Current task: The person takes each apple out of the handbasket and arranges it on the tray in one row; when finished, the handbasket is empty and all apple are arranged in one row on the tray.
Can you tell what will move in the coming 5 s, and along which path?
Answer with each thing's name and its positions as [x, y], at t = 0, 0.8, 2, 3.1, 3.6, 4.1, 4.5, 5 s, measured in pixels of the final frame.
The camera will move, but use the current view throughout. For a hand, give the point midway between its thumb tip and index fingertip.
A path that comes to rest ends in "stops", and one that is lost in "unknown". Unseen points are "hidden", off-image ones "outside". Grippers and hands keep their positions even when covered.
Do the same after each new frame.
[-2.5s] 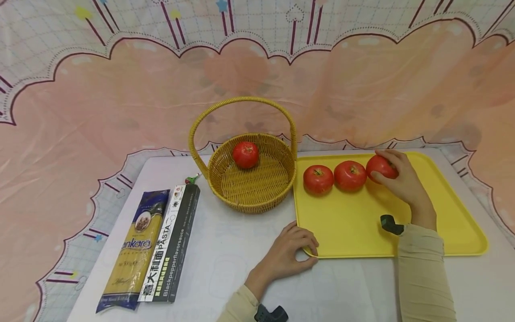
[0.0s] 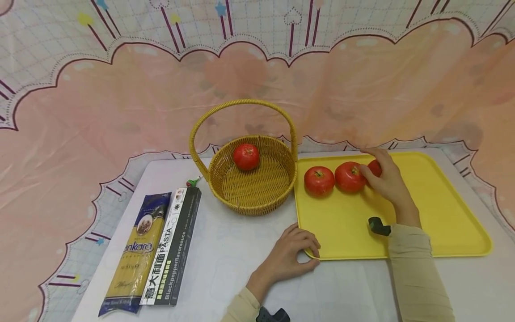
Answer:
right hand: [354, 159] [338, 162] [287, 166] [250, 166] [242, 164] [236, 163] [236, 164] [241, 160]

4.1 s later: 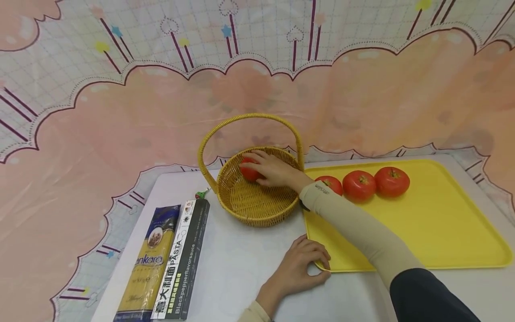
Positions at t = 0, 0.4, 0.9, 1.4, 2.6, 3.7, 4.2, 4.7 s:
red apple: [252, 168] [253, 169] [261, 167] [268, 175] [277, 187] [279, 193] [278, 189] [284, 184]
right hand: [243, 173] [244, 175] [249, 171] [256, 171] [260, 186] [266, 197] [265, 193] [271, 189]

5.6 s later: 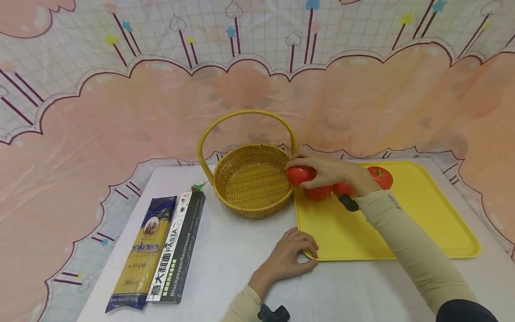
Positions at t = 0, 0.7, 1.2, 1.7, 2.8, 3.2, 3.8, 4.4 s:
red apple: [302, 174] [326, 171] [340, 169] [350, 165] [382, 165] [391, 165] [402, 166] [405, 170]
right hand: [288, 178] [313, 174] [326, 170] [335, 168] [366, 167] [375, 166] [387, 168] [389, 174]

